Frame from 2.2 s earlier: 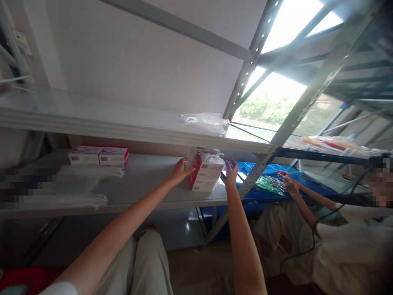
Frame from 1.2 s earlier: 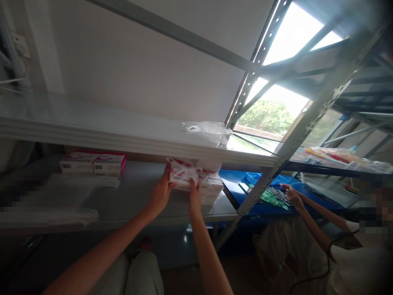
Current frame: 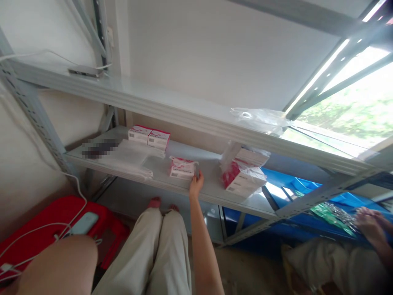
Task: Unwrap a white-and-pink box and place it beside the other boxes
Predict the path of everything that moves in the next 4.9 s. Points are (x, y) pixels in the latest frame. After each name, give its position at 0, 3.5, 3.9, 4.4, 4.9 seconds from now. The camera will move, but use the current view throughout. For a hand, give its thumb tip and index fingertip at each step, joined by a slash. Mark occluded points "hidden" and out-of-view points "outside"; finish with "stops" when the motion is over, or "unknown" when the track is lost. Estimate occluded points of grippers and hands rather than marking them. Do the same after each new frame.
right hand: (197, 177)/(200, 171) (194, 179)/(192, 176) (190, 163)/(187, 162) stops

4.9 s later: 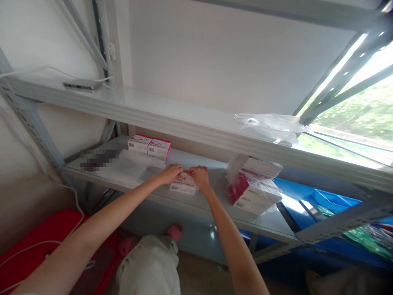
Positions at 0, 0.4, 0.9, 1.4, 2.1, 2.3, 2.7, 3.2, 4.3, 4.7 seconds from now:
left hand: (180, 175)/(181, 176) (181, 173)/(181, 174) (180, 173)/(181, 175) (180, 173)/(182, 170) (176, 169)/(176, 170) (178, 171)/(177, 170) (165, 166)/(170, 158) (172, 172)/(172, 173) (169, 190)/(169, 193) (167, 185)/(171, 184)
right hand: (191, 172)/(188, 174) (191, 173)/(188, 172) (190, 172)/(189, 174) (191, 171)/(190, 172) (198, 171)/(196, 172) (190, 173)/(188, 172) (212, 170)/(210, 166) (193, 176)/(193, 178) (195, 192)/(193, 197) (195, 192)/(196, 193)

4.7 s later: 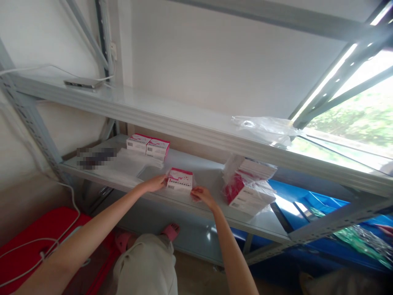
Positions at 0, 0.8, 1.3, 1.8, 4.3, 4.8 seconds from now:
white-and-pink box: (180, 180) (180, 180) (180, 180) (180, 180) (180, 156) (175, 156)
left hand: (164, 184)/(168, 183) (170, 168)/(169, 173) (165, 180)/(168, 175) (163, 185)/(164, 181) unknown
right hand: (191, 191)/(192, 192) (196, 178)/(191, 175) (194, 188)/(192, 181) (194, 192)/(192, 186) (186, 159)/(183, 151) unknown

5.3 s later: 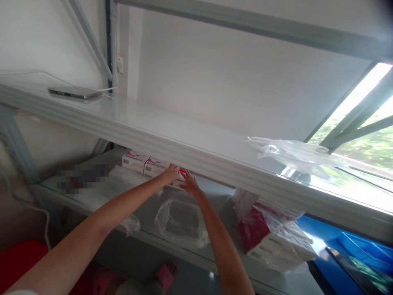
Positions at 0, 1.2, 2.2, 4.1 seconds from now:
clear plastic bag: (181, 221) (191, 220) (186, 227) (189, 209)
left hand: (178, 185)/(184, 178) (177, 234)/(174, 229) (161, 206)/(160, 196) (167, 198)/(171, 197)

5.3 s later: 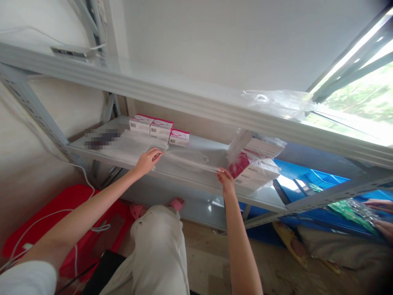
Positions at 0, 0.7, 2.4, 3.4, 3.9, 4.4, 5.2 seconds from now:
clear plastic bag: (189, 161) (193, 175) (182, 176) (137, 150) (131, 151) (134, 148) (134, 149)
left hand: (162, 156)/(164, 156) (161, 180)/(169, 178) (164, 179)/(163, 182) (120, 152)/(127, 158) (118, 151)/(123, 159) (115, 160)/(111, 162) (106, 151)/(103, 147)
right hand: (218, 171)/(217, 169) (226, 190)/(225, 181) (178, 149)/(180, 154) (129, 125)/(131, 126) (120, 128)/(123, 127) (154, 141)/(156, 135) (155, 137)/(156, 138)

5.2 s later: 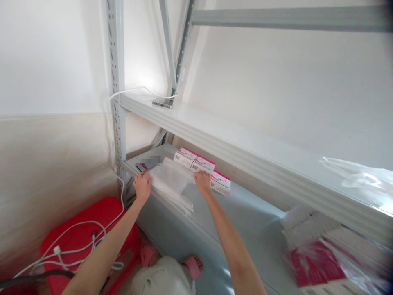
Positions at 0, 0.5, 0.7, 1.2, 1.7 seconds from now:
clear plastic bag: (173, 181) (175, 180) (174, 178) (174, 179) (180, 177)
left hand: (150, 177)/(148, 172) (161, 181)/(158, 172) (177, 207)/(181, 188) (187, 217)/(191, 206) (189, 212)/(193, 207)

